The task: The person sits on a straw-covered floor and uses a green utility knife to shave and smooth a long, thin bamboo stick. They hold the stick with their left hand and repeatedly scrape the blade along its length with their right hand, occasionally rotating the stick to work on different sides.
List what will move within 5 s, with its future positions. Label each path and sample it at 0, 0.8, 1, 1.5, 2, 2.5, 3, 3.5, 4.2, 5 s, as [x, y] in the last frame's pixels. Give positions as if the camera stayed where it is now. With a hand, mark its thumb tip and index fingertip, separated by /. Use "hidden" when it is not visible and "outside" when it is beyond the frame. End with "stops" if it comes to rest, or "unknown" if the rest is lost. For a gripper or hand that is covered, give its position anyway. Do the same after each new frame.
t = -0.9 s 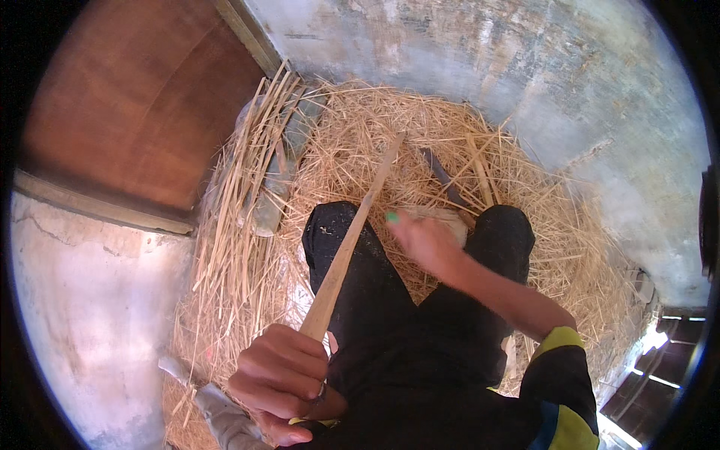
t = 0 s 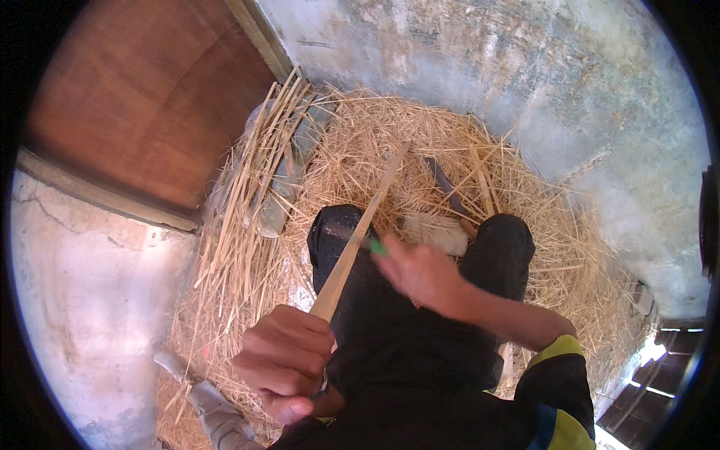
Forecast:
long thin bamboo stick: [359, 237] [354, 228] [357, 224] [345, 228] [352, 233] [350, 228] [368, 229] [373, 225] [360, 222] [353, 217]
green utility knife: [374, 244] [380, 238] [404, 205] [375, 228] [365, 251] [351, 259] [389, 236] [381, 258] [391, 215] [384, 195]
left hand: [306, 407]/[300, 385] [280, 406]/[291, 384] [277, 402]/[290, 382] [255, 387]/[274, 376] [277, 400]/[284, 379] [266, 388]/[275, 369] [324, 415]/[299, 383] [341, 416]/[307, 387] [294, 401]/[289, 384] [235, 344]/[260, 351]
right hand: [375, 261]/[391, 253] [385, 249]/[398, 240] [399, 217]/[411, 213] [377, 243]/[384, 229] [376, 260]/[387, 254] [367, 271]/[383, 262] [388, 261]/[403, 254] [390, 259]/[403, 251] [398, 218]/[405, 213] [385, 202]/[397, 197]

